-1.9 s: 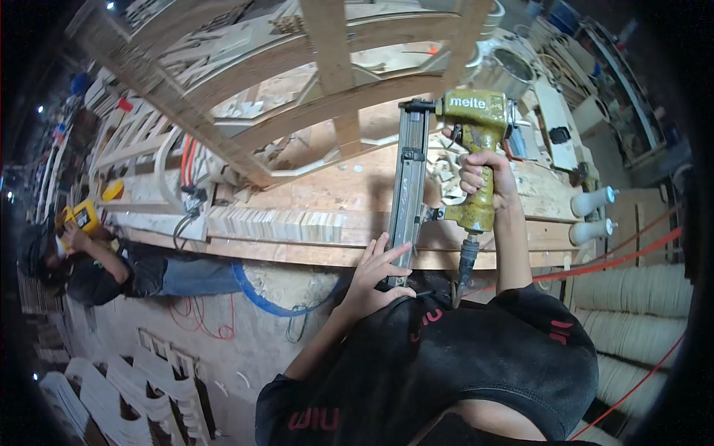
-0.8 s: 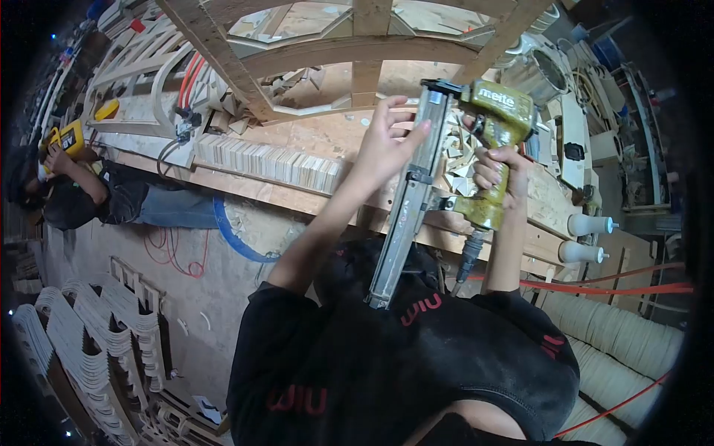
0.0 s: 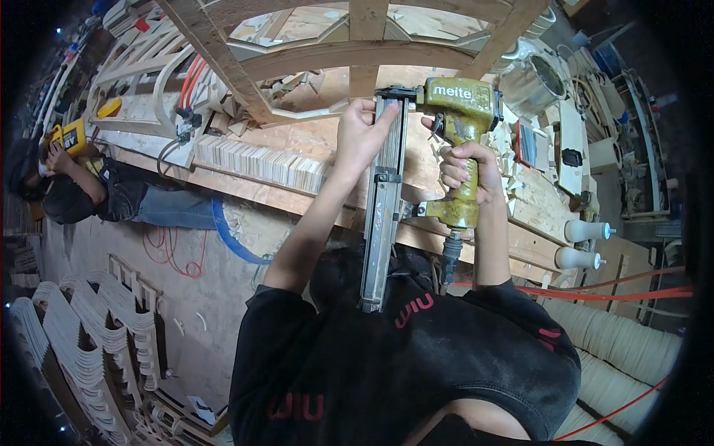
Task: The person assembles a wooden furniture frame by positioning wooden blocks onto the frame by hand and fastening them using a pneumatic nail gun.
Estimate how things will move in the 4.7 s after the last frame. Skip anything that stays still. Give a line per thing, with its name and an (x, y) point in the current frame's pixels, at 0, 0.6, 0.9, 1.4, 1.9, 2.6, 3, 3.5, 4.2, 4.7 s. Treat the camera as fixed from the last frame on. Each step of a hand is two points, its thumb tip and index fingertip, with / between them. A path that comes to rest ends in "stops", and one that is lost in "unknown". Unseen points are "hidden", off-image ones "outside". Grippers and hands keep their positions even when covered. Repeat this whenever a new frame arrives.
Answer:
yellow-green pneumatic nail gun: (446, 151) (433, 145) (417, 145) (399, 141) (351, 143) (313, 123) (316, 117) (319, 113) (322, 114) (353, 120)
left hand: (393, 104)/(382, 110) (385, 147)/(359, 114) (352, 138)/(343, 99) (332, 127)/(332, 108) (248, 125)/(243, 121) (274, 114)/(271, 109) (276, 116)/(271, 110) (273, 115)/(268, 109) (259, 116)/(250, 112) (342, 174)/(340, 159)
right hand: (458, 151)/(427, 124) (446, 149)/(412, 123) (430, 158)/(395, 132) (408, 159)/(376, 138) (353, 142)/(337, 136) (313, 115)/(304, 116) (312, 104)/(319, 102) (314, 102)/(320, 99) (310, 103)/(315, 107) (354, 131)/(350, 101)

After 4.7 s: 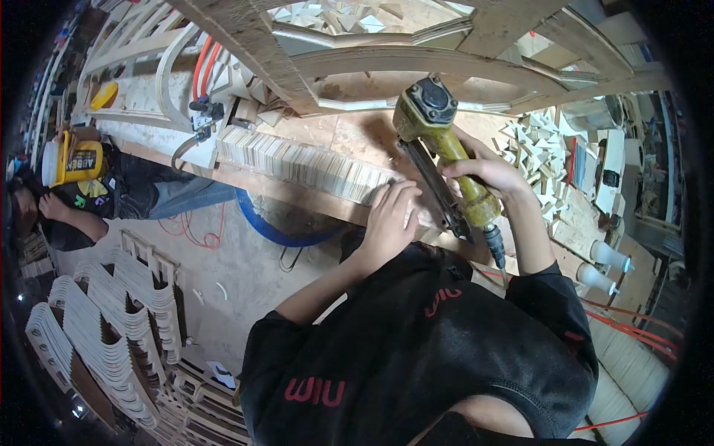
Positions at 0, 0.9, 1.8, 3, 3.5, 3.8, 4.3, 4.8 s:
yellow-green pneumatic nail gun: (444, 154) (412, 127) (409, 126) (396, 127) (403, 127) (398, 129) (503, 165) (508, 134)
left hand: (417, 207)/(417, 190) (386, 107)/(401, 107) (377, 109)/(393, 114) (353, 112)/(376, 126) (365, 125)/(370, 128) (374, 126)/(376, 127) (461, 167)/(454, 145) (432, 113)/(420, 98)
right hand: (450, 176)/(436, 121) (390, 152)/(387, 118) (394, 160)/(388, 104) (379, 153)/(362, 104) (381, 152)/(374, 108) (378, 156)/(372, 108) (496, 165)/(493, 148) (511, 132)/(507, 137)

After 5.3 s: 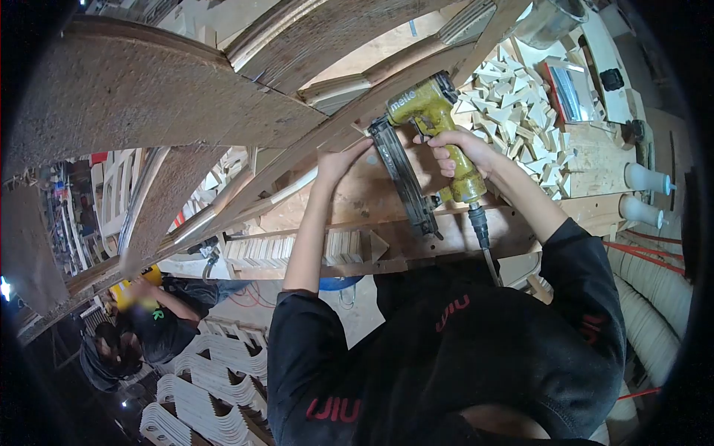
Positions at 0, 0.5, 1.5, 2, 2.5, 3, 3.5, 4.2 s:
yellow-green pneumatic nail gun: (433, 139) (441, 135) (450, 142) (434, 149) (438, 139) (446, 139) (455, 131) (488, 196)
triangular wooden block: (377, 245) (377, 245) (377, 245) hidden hidden hidden hidden (396, 227)
left hand: (366, 145)/(354, 125) (367, 142)/(358, 127) (379, 173)/(359, 160) (416, 136)/(420, 122) (406, 129)/(410, 121) (415, 130)/(428, 124) (425, 125)/(428, 115) (416, 227)/(407, 209)
right hand: (431, 142)/(422, 141) (440, 145)/(437, 142) (447, 157)/(437, 137) (432, 175)/(423, 123) (433, 164)/(424, 115) (446, 169)/(430, 116) (458, 166)/(443, 108) (497, 223)/(487, 151)

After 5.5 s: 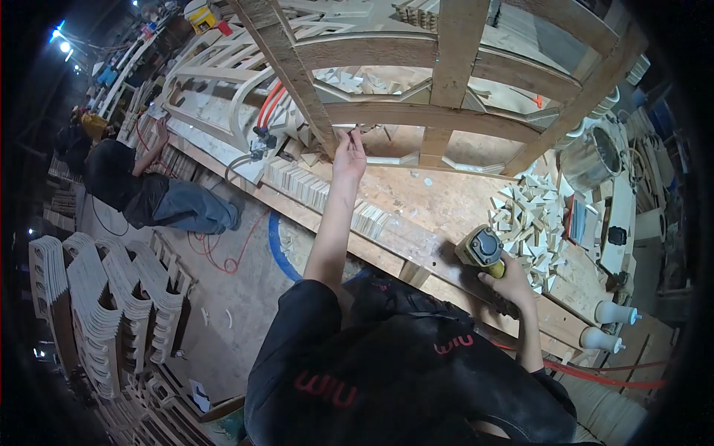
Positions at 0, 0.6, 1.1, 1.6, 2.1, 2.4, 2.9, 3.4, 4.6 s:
yellow-green pneumatic nail gun: (489, 265) (488, 261) (491, 260) (420, 196) (390, 178) (387, 175) (385, 176) (387, 173) (377, 179)
left hand: (341, 132)/(343, 127) (341, 128)/(344, 125) (344, 133)/(347, 130) (347, 147)/(344, 133) (344, 156)/(349, 138) (351, 162)/(352, 137) (322, 127)/(308, 114) (341, 132)/(333, 118) (321, 139)/(313, 117)
right hand: (482, 276)/(492, 252) (484, 273)/(492, 256) (485, 268)/(491, 255) (432, 188)/(410, 187) (401, 173)/(386, 169) (398, 169)/(384, 165) (398, 169)/(384, 166) (399, 170)/(383, 165) (388, 171)/(372, 170)

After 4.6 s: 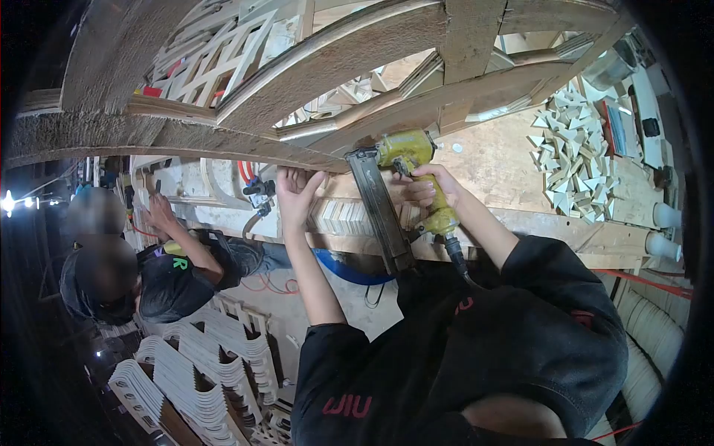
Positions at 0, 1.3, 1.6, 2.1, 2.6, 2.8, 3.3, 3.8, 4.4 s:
yellow-green pneumatic nail gun: (408, 186) (519, 200) (542, 192) (566, 179) (556, 168) (552, 162) (536, 151) (533, 145) (530, 146)
triangular wooden block: hidden (427, 221) (483, 235) (484, 124) (490, 95) (493, 93) (496, 94) (475, 99) (474, 99)
left hand: (323, 175)/(298, 152) (437, 236)/(435, 225) (480, 237)/(483, 222) (497, 138)/(490, 130) (486, 100)/(483, 95) (486, 101)/(481, 91) (485, 103)/(490, 94) (484, 119)/(469, 98) (484, 123)/(467, 98)
right hand: (415, 171)/(397, 177) (531, 188)/(503, 180) (555, 184)/(531, 173) (577, 175)/(558, 162) (567, 161)/(546, 149) (563, 155)/(542, 144) (551, 142)/(529, 132) (544, 137)/(523, 129) (542, 139)/(522, 133)

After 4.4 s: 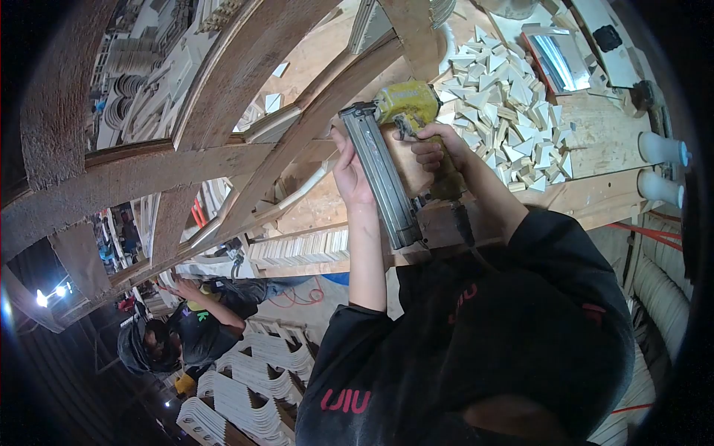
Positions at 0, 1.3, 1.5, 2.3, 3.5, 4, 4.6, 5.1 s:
yellow-green pneumatic nail gun: (407, 148) (398, 167) (423, 176) (467, 273) (476, 241) (404, 221) (389, 243) (389, 243)
triangular wooden block: hidden hidden (347, 248) (345, 254) (386, 76) stops
left hand: (352, 146)/(332, 126) (363, 226)/(363, 216) (356, 248)/(340, 245) (355, 258)/(345, 257) (398, 66)/(388, 56) (398, 69)/(396, 63) (400, 71)/(397, 69) (399, 68)/(395, 57)
right hand: (420, 133)/(395, 137) (409, 147)/(388, 152) (434, 156)/(409, 161) (482, 261)/(484, 240) (485, 249)/(488, 222) (428, 222)/(398, 178) (401, 185)/(390, 131) (399, 77)/(385, 11)

